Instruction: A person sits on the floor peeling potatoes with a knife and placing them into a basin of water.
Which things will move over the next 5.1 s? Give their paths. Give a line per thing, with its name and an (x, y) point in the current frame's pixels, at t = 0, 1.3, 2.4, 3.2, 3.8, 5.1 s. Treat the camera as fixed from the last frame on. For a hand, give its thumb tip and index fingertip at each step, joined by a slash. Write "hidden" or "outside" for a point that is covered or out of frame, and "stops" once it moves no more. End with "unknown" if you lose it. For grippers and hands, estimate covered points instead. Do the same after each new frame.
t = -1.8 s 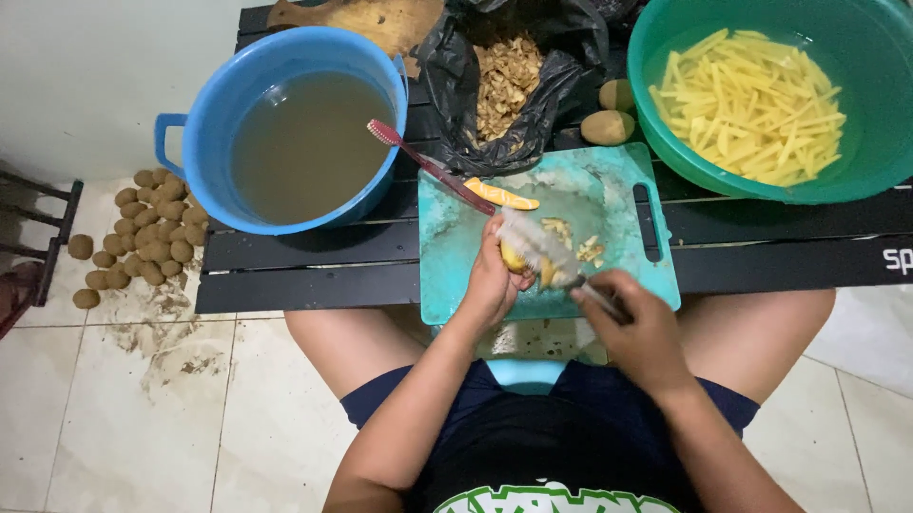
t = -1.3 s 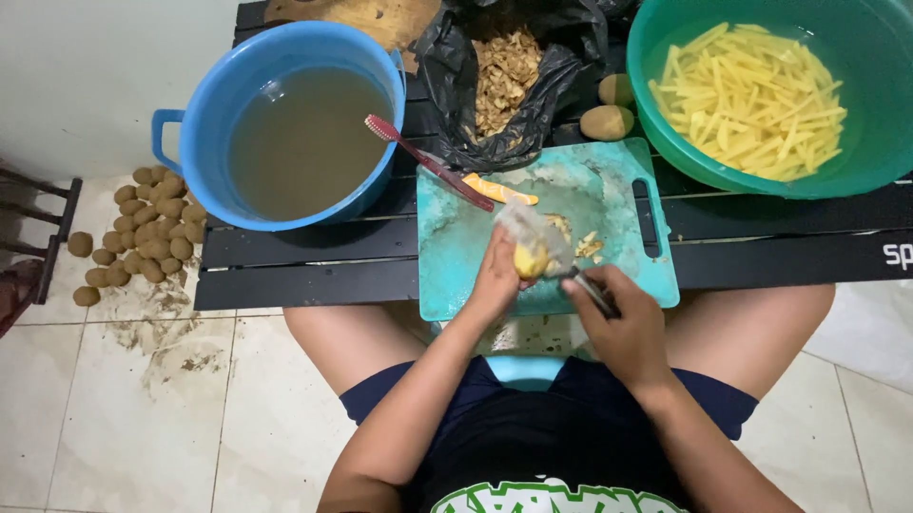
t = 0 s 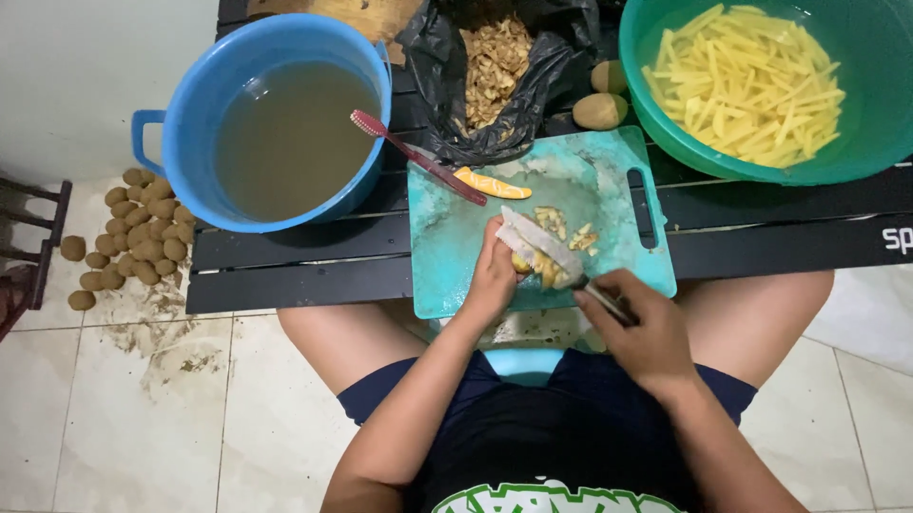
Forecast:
partly peeled yellow potato: (525, 258) (514, 236) (520, 244) (534, 247) (536, 249) (526, 240)
black-handled peeling knife: (568, 268) (582, 249) (575, 267) (618, 222) (568, 245) (593, 244)
left hand: (498, 234)/(522, 225) (494, 219)/(520, 210) (496, 223)/(520, 209) (510, 232)/(542, 218) (510, 234)/(534, 231) (503, 226)/(525, 211)
right hand: (580, 292)/(593, 290) (595, 267)/(606, 276) (587, 296)/(598, 290) (618, 248)/(628, 254) (574, 266)/(585, 280) (601, 269)/(609, 281)

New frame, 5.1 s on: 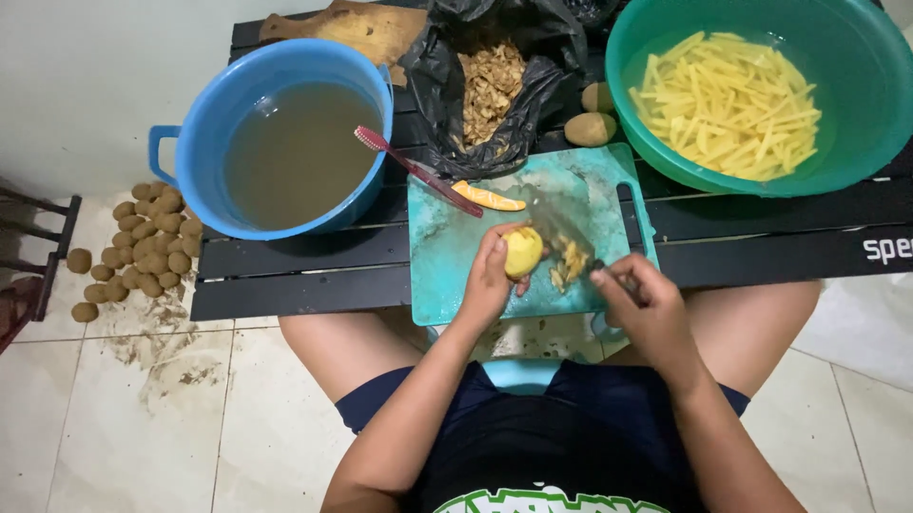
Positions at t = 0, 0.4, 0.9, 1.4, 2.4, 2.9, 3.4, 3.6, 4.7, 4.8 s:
partly peeled yellow potato: (521, 251) (521, 253) (520, 249) (532, 267) (524, 264) (529, 259) (539, 265) (528, 259) (514, 251) (510, 250)
black-handled peeling knife: (585, 254) (563, 262) (579, 268) (573, 274) (577, 285) (574, 264) (584, 235) (579, 248) (577, 244) (572, 253)
left hand: (498, 237)/(520, 223) (492, 233)/(514, 228) (496, 236)/(517, 228) (505, 240)/(529, 239) (494, 243)/(520, 240) (501, 240)/(527, 243) (517, 242)/(539, 245) (497, 233)/(527, 238) (496, 231)/(518, 224) (501, 235)/(503, 213)
right hand: (593, 278)/(602, 289) (566, 283)/(585, 294) (588, 296)/(601, 297) (581, 295)/(595, 302) (589, 305)/(602, 318) (583, 286)/(597, 304) (593, 256)/(604, 270) (590, 272)/(598, 284) (590, 268)/(594, 277) (585, 278)/(588, 290)

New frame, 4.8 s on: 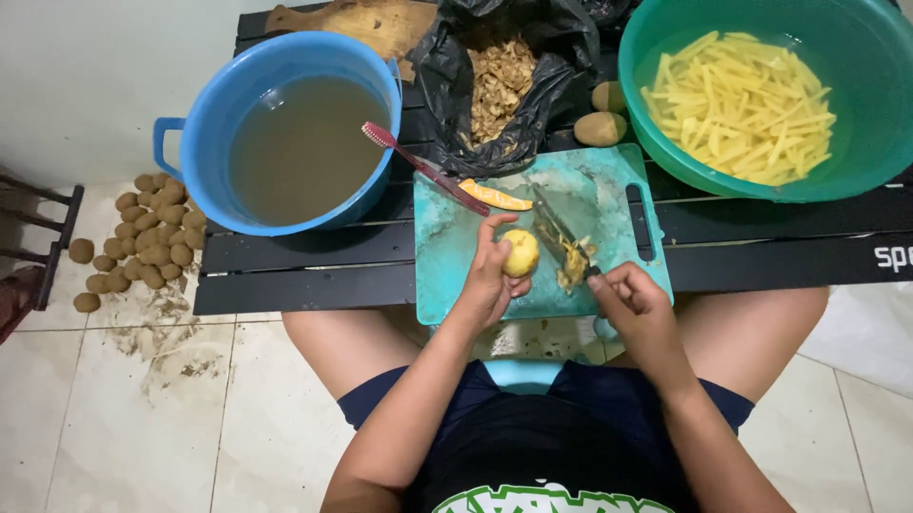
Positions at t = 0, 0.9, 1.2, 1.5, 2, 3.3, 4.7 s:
partly peeled yellow potato: (518, 252) (500, 261) (509, 261) (504, 252) (504, 244) (509, 253) (521, 257)
black-handled peeling knife: (581, 256) (547, 280) (580, 236) (572, 266) (543, 300) (560, 284) (590, 254)
left hand: (510, 237)/(512, 216) (482, 233)/(508, 238) (494, 239)/(522, 245) (482, 229)/(501, 238) (474, 226)/(509, 224) (487, 234)/(509, 227) (507, 243)/(514, 228)
right hand: (592, 282)/(595, 294) (554, 298)/(566, 316) (584, 263)/(591, 273) (579, 292)/(586, 302) (554, 320)/(567, 330) (566, 315)/(583, 310) (596, 276)/(604, 289)

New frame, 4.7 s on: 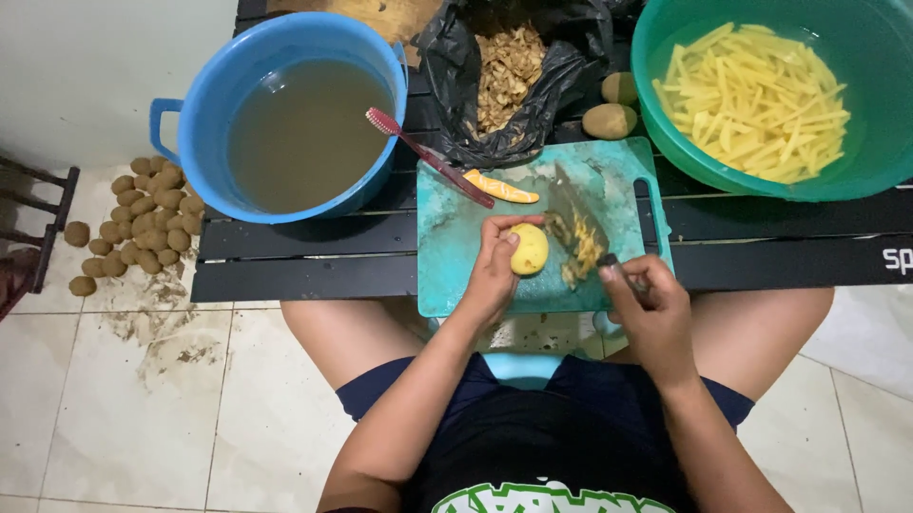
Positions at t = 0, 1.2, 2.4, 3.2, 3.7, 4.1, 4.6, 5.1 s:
black-handled peeling knife: (598, 247) (612, 251) (566, 276) (562, 289) (607, 242) (580, 271) (599, 237) (566, 273)
left hand: (513, 234)/(521, 218) (504, 227)/(509, 220) (488, 220)/(510, 216) (498, 220)/(511, 226) (516, 232)/(526, 230) (515, 231)/(522, 236) (499, 218)/(520, 214) (500, 225)/(516, 221)
right hand: (604, 269)/(612, 282) (619, 277)/(623, 291) (577, 303)/(583, 314) (572, 310)/(587, 316) (620, 268)/(629, 273) (589, 292)/(602, 301) (607, 262)/(614, 272) (572, 294)/(582, 306)

